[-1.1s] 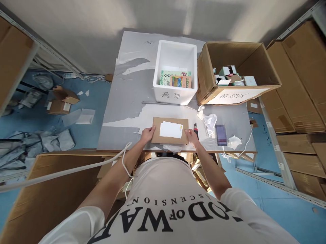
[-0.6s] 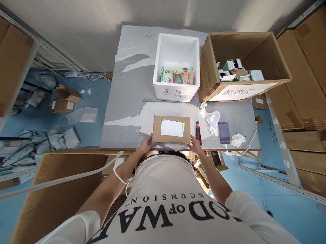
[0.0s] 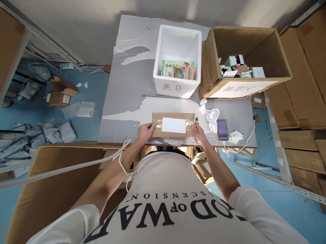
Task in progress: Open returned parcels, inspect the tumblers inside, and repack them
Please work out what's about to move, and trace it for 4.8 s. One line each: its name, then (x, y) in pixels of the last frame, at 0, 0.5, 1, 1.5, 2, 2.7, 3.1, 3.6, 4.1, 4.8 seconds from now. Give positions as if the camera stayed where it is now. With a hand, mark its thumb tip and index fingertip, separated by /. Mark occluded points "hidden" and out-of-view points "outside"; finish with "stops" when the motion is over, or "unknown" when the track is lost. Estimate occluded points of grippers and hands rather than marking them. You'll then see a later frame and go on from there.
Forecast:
red and black utility knife: (197, 122) (197, 122) (197, 122) (197, 122) (197, 122) (197, 122) (197, 122) (197, 126) (199, 110) (163, 118)
left hand: (155, 125)/(152, 132) (154, 123)/(151, 131) (155, 137)/(155, 132) (155, 122)/(154, 128) (151, 123)/(153, 126) (155, 130)/(154, 133) (157, 120)/(152, 128) (155, 123)/(152, 120) (166, 136)/(168, 127) (166, 137)/(168, 127)
right hand: (191, 126)/(191, 129) (189, 125)/(189, 128) (185, 137)/(186, 130) (188, 125)/(189, 129) (191, 126)/(187, 128) (188, 131)/(189, 131) (187, 122)/(189, 126) (193, 131)/(199, 127) (196, 119)/(197, 110) (172, 122)/(162, 118)

